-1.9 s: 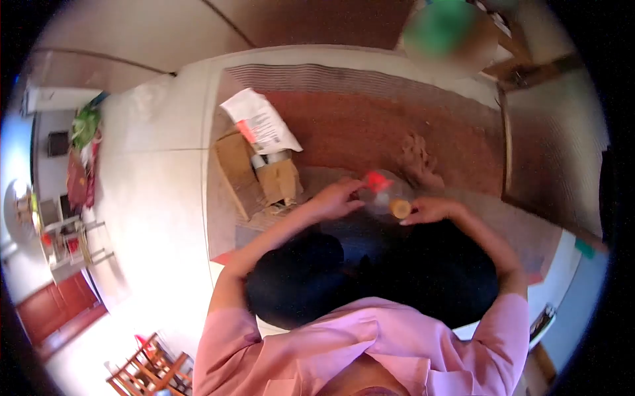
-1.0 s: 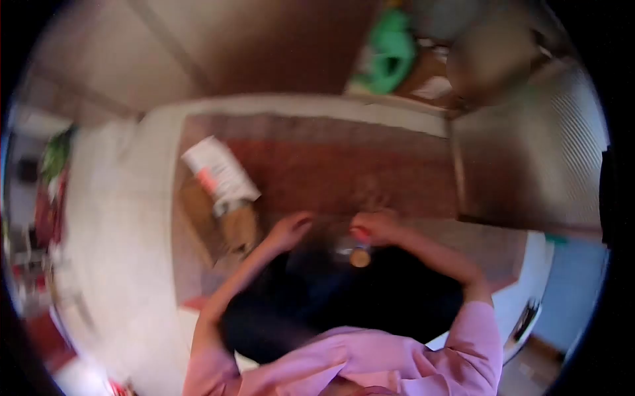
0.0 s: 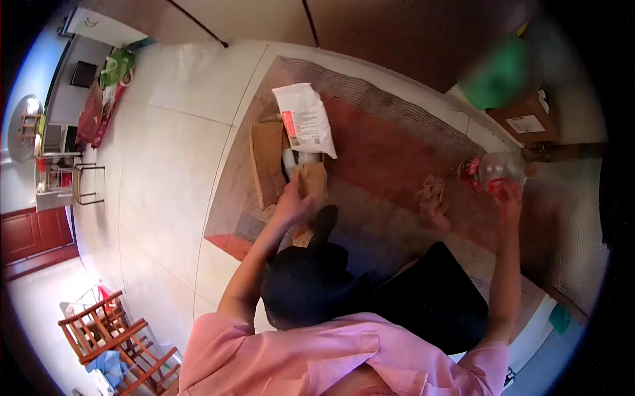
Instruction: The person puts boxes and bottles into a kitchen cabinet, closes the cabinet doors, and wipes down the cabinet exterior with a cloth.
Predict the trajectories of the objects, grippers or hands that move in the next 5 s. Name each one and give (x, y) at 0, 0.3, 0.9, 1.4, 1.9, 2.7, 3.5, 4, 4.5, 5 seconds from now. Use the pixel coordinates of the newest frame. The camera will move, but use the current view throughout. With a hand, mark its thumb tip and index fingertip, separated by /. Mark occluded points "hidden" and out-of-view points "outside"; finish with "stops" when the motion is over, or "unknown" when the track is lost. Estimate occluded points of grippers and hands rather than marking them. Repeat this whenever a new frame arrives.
white pouch with red label: (305, 120) (305, 120) (305, 120) (314, 127) (322, 133) hidden (280, 168) (296, 168) (306, 170) (405, 139)
torn open cardboard box: (288, 166) (289, 166) (293, 165) (291, 165) (294, 166) (289, 171) (275, 166) (286, 171) (300, 170) (387, 125)
left hand: (309, 193)/(297, 173) (330, 208)/(330, 184) (292, 177)/(279, 154) (279, 177)/(259, 148) (256, 179)/(236, 153) (252, 175)/(239, 151) (244, 176)/(233, 152) (272, 175)/(248, 152) (277, 180)/(257, 148) (348, 112)/(333, 60)
right hand: (505, 185)/(506, 181) (488, 202)/(489, 196) (338, 141)/(348, 120) (328, 144)/(333, 141) (336, 152)/(341, 146) unknown

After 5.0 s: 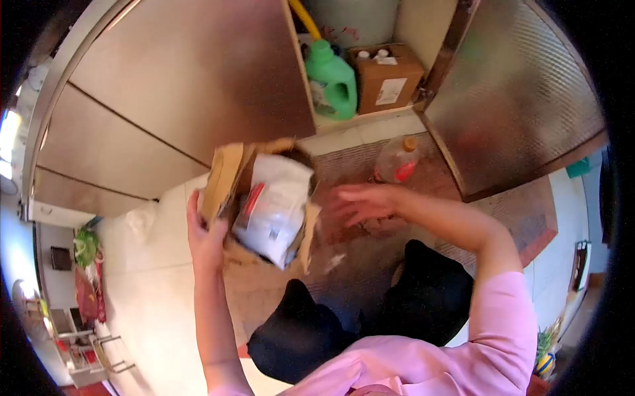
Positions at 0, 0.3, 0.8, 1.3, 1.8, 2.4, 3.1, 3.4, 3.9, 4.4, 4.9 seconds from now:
clear plastic bottle with red handle: (396, 162) (396, 162) (396, 162) (396, 162) (396, 162) (398, 161) (428, 30) (416, 10) (401, 10) outside outside
white pouch with red label: (274, 208) (350, 148) (429, 77) (413, 45) stops
torn open cardboard box: (262, 206) (325, 171) (397, 87) (390, 45) (391, 41) (385, 44) stops
left hand: (222, 222)/(200, 194) (279, 161)/(263, 130) (426, 62)/(403, 42) (347, 113)/(344, 102) (328, 160)/(329, 152) (289, 219)/(289, 212) (281, 230)/(284, 224) (281, 227)/(284, 220) (286, 219)/(288, 215) (275, 225)/(278, 221) (274, 228)/(277, 224)
right hand: (341, 195)/(326, 198) (380, 183)/(355, 181) (437, 119)/(407, 106) (402, 68)/(387, 90) (389, 71)/(412, 73) (405, 175)/(406, 171) outside outside outside outside (398, 14)/outside

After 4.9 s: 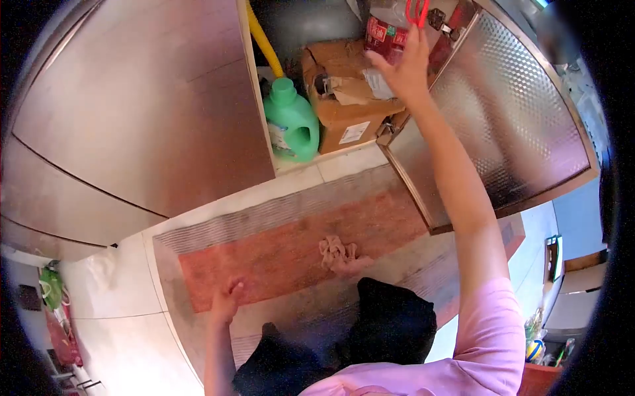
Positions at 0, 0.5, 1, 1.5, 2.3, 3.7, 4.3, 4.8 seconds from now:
metal cabinet door: (491, 124) (491, 124) (491, 124) (488, 130) (348, 90) (353, 96) (453, 128) (490, 135)
left hand: (240, 283)/(243, 277) (249, 286)/(251, 279) (236, 300)/(237, 295) (232, 298)/(234, 295) (232, 313)/(235, 308) (252, 310)/(254, 305) (248, 316)/(249, 311) (263, 292)/(261, 283)
right hand: (376, 51)/(414, 26) (379, 58)/(420, 37) (401, 160)/(402, 146) (473, 228)/(477, 215) (291, 153)/(295, 138) (286, 231)/(274, 210) (349, 262)/(354, 253) (374, 253)/(378, 231)

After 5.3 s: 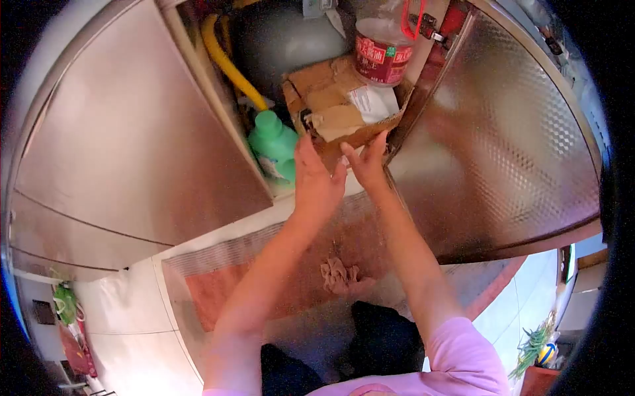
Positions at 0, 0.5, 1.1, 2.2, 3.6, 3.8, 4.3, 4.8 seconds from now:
torn open cardboard box: (344, 107) (338, 102) (346, 36) (346, 36) (346, 36) (346, 36) (342, 92) (346, 97)
left hand: (341, 167)/(312, 137) (315, 97)/(294, 79) (286, 64)/(277, 73) (276, 64)/(269, 74) (273, 68)/(266, 80) (271, 65)/(265, 77) (274, 97)/(266, 103) (303, 99)/(271, 99)
right hand: (347, 145)/(382, 127) (292, 15)/outside unknown

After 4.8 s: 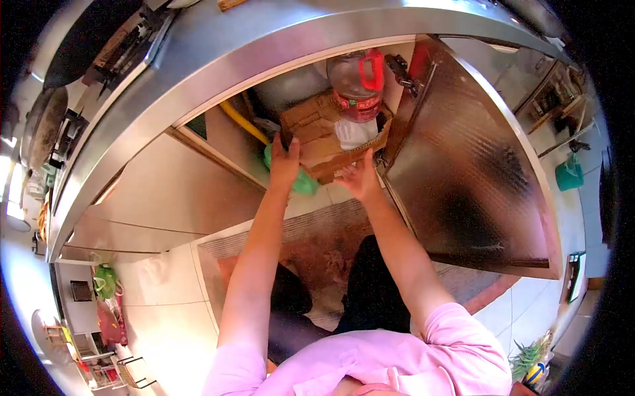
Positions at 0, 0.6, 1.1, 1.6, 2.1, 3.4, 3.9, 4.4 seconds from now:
metal cabinet door: (471, 168) (471, 168) (471, 168) (471, 168) (471, 168) (431, 199) (305, 137) (305, 137)
pinkish-brown cleaning cloth: hidden hidden (335, 263) (308, 235) (263, 255) (248, 279) (242, 285) (242, 283)
left hand: (297, 140)/(277, 134) (318, 261)/(312, 247) (283, 268)/(275, 258) (303, 265)/(294, 241) (250, 267)/(250, 254) (229, 294)/(225, 284) (222, 302)/(218, 291) (225, 301)/(221, 290)
right hand: (371, 150)/(352, 159) (405, 276)/(407, 280) (336, 272)/(335, 262) (328, 253)/(326, 249) (314, 205)/(312, 206) (387, 278)/(385, 270) (330, 270)/(324, 262) (321, 271)/(316, 260)

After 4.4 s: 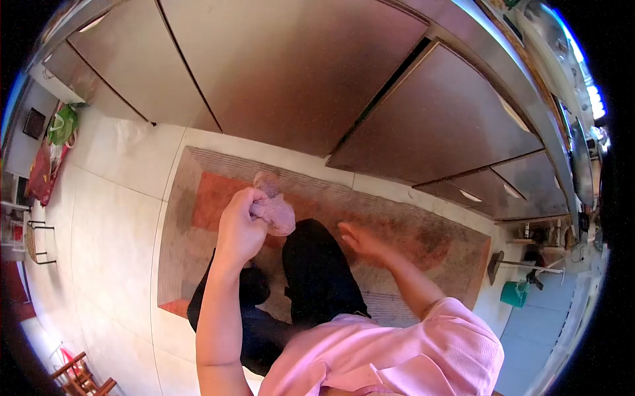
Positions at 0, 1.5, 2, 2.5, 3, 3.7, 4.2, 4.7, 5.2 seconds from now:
pinkish-brown cleaning cloth: (273, 207) (459, 121) (420, 84) (445, 98) (511, 149) (463, 62) (194, 16) (282, 118) (251, 40)
left hand: (257, 220)/(263, 202) (316, 212)/(315, 203) (302, 212)/(300, 202) (299, 219)/(297, 210) (294, 216)/(291, 205) (303, 215)/(295, 206) (288, 216)/(290, 206) (293, 235)/(284, 227) (279, 234)/(271, 226)
right hand: (344, 238)/(340, 225) (461, 112)/(467, 100) (399, 82)/(398, 64) (421, 91)/(416, 76) (522, 125)/(532, 125) (466, 69)/(481, 50) (174, 20)/(167, 10) (289, 116)/(290, 84) (223, 21)/outside

